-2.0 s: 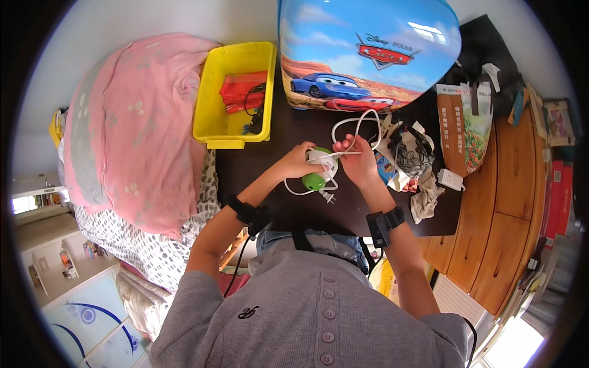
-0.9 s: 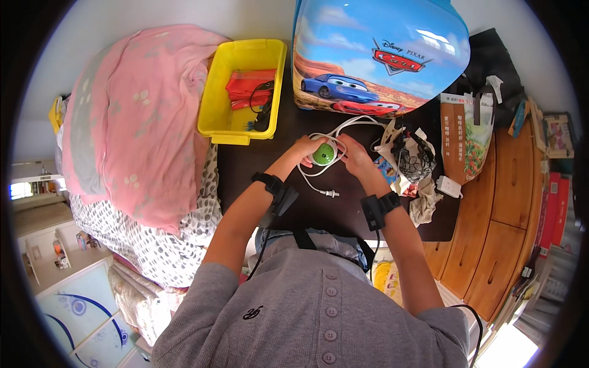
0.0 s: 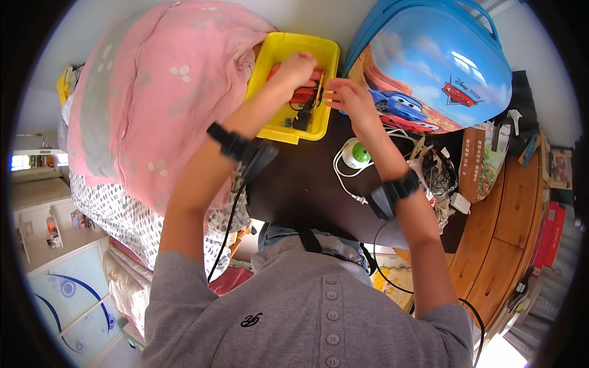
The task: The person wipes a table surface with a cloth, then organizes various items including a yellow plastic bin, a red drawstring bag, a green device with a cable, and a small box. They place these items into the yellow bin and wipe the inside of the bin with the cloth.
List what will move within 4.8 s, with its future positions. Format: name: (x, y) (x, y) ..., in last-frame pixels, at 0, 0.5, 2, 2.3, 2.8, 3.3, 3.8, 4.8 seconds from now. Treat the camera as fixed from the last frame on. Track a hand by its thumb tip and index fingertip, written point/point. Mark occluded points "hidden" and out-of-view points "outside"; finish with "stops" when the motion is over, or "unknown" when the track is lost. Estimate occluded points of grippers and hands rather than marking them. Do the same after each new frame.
red drawstring bag: (299, 87) (297, 85) (288, 53) (299, 61) (459, 190) (415, 164) (412, 168) (412, 168)
left hand: (317, 62)/(316, 62) (305, 83)/(305, 87) (255, 11)/(260, 12) (254, 44)/(276, 30) (398, 153)/(399, 140) (389, 140)/(380, 130) (365, 110)/(364, 111) (285, 67)/(291, 69)
right hand: (339, 87)/(329, 83) (322, 58)/(317, 60) (355, 26)/(347, 22) (399, 38)/(384, 29) (515, 212)/(514, 197) (474, 180)/(473, 171) (453, 145)/(445, 136) (313, 72)/(311, 75)

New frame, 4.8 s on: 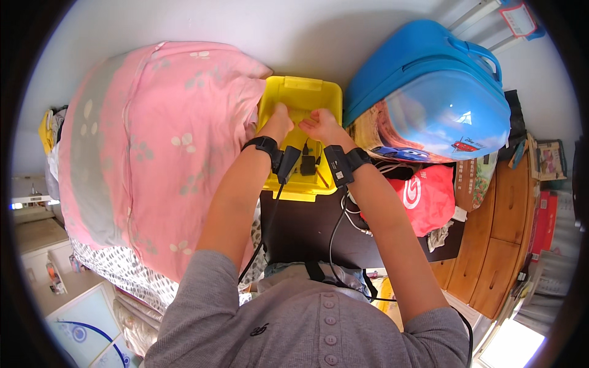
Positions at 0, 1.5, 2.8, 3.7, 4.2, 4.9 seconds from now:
small black adapter: (308, 165) hidden (307, 160) (361, 182) (419, 189) hidden
left hand: (282, 105)/(288, 106) (422, 194)/(420, 190) (291, 107)/(291, 110) (365, 188)/(371, 169) (423, 193)/(421, 179) (334, 136)/(337, 134)
right hand: (314, 111)/(310, 113) (432, 201)/(440, 189) (306, 142)/(306, 145) (409, 161)/(400, 160) (441, 185)/(436, 180) (353, 160)/(347, 156)

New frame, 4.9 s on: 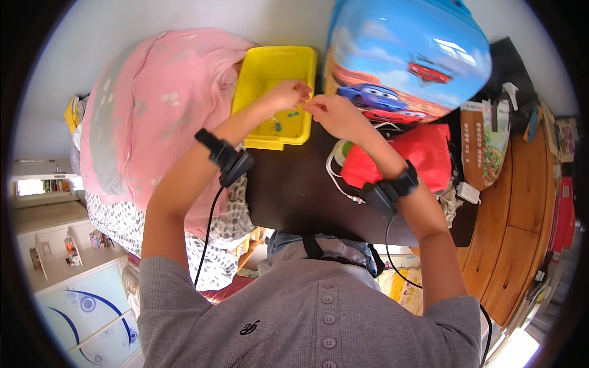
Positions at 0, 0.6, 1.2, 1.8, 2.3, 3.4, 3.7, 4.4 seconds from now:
bunch of small blue pieces: (278, 126) hidden hidden hidden hidden hidden hidden (279, 112)
left hand: (303, 94)/(308, 94) (278, 125)/(280, 129) (289, 80)/(284, 91) (414, 155)/(413, 158) (332, 88)/(339, 94) (272, 101)/(277, 107) (275, 102)/(282, 109) (277, 101)/(281, 107)
right hand: (311, 109)/(309, 107) (276, 132)/(283, 129) (270, 95)/(274, 93) (412, 162)/(415, 153) (336, 105)/(336, 95) (280, 112)/(281, 115) (270, 105)/(271, 109) (278, 107)/(276, 112)

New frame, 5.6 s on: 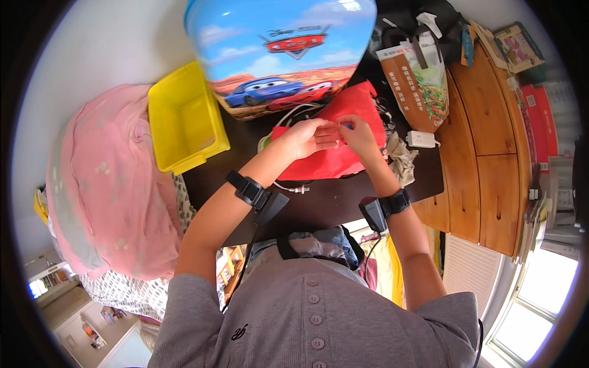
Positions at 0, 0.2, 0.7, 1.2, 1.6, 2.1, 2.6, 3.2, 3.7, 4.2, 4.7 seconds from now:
clear plastic protractor: hidden hidden hidden hidden hidden (259, 140) (329, 140) (303, 136) hidden hidden hidden
orange pencil: hidden hidden hidden hidden hidden hidden hidden hidden (224, 136) (219, 132) (214, 127)
bunch of small blue pieces: (349, 126) (350, 140) stops
left hand: (327, 121)/(334, 126) (325, 120)/(332, 124) (199, 108)/(206, 110) (205, 127)/(210, 134) (197, 117)/(201, 128) (243, 129)/(251, 127) (319, 137)/(322, 133) (283, 133)/(285, 129) (193, 90)/(197, 92) (201, 102)/(211, 106) (200, 107)/(204, 115)
right hand: (338, 126)/(336, 122) (346, 125)/(342, 120) (210, 119)/(210, 118) (219, 145)/(220, 136) (214, 139)/(215, 137) (253, 139)/(255, 132) (344, 135)/(341, 128) (300, 130)/(296, 122) (207, 123)/(207, 119) (234, 137)/(233, 135) (227, 130)/(225, 124)

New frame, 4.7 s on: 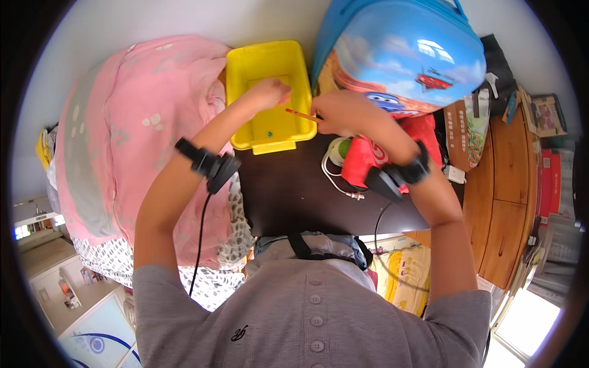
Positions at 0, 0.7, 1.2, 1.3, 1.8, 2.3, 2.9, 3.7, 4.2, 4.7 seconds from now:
yellow plastic bin: (271, 96) (261, 95) (263, 142) (257, 145) (263, 144) (269, 133) (278, 158) (272, 159) (274, 160) (288, 165)
beige wiping cloth: (437, 192) (437, 192) (437, 192) (437, 192) (437, 192) (437, 192) (437, 192) (432, 183) (467, 193) (328, 186)
orange pencil: (305, 116) (399, 148) (408, 160) stops
small teal piece: (270, 134) (264, 161) (259, 186) (251, 193) hidden hidden hidden (326, 184) (326, 184) hidden
left hand: (290, 90)/(289, 99) (261, 132)/(258, 131) (274, 203)/(259, 193) (277, 216)/(262, 206) (267, 229)/(261, 220) (257, 210)/(247, 195) (245, 210)/(241, 193) (252, 218)/(263, 226) (285, 175)/(270, 161) (253, 183)/(232, 163)
right hand: (327, 125)/(322, 118) (399, 175)/(395, 166) (298, 180)/(292, 172) (290, 185)/(278, 181) (261, 183)/(246, 182) (282, 148)/(266, 144) (320, 175)/(318, 164) (421, 191)/(438, 177) (469, 197)/(475, 189) (329, 183)/(324, 157)

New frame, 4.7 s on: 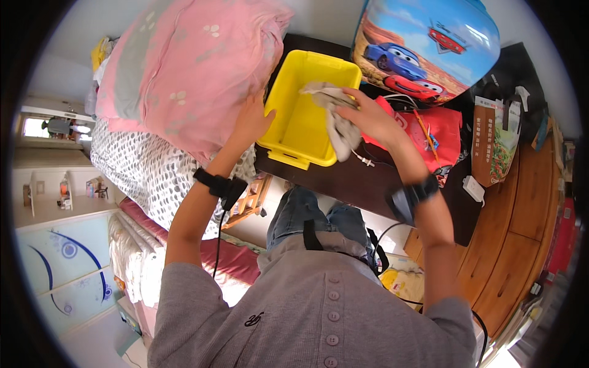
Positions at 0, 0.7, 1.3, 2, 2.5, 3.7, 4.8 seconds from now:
yellow plastic bin: (309, 109) (316, 112) (314, 112) (318, 113) (316, 113) (320, 114) (301, 104)
beige wiping cloth: (337, 118) (314, 152) (320, 124) (315, 116) (312, 112) (314, 152) (336, 95)
left hand: (272, 110)/(260, 88) (297, 74)/(292, 74) (295, 74)/(289, 73) (297, 75)/(291, 73) (295, 75)/(290, 74) (296, 79)/(291, 75) (317, 79)/(332, 93)
right hand: (338, 112)/(341, 95) (314, 146)/(296, 141) (321, 129)/(305, 120) (327, 120)/(306, 119) (322, 111)/(304, 106) (316, 150)/(299, 150) (354, 88)/(337, 71)

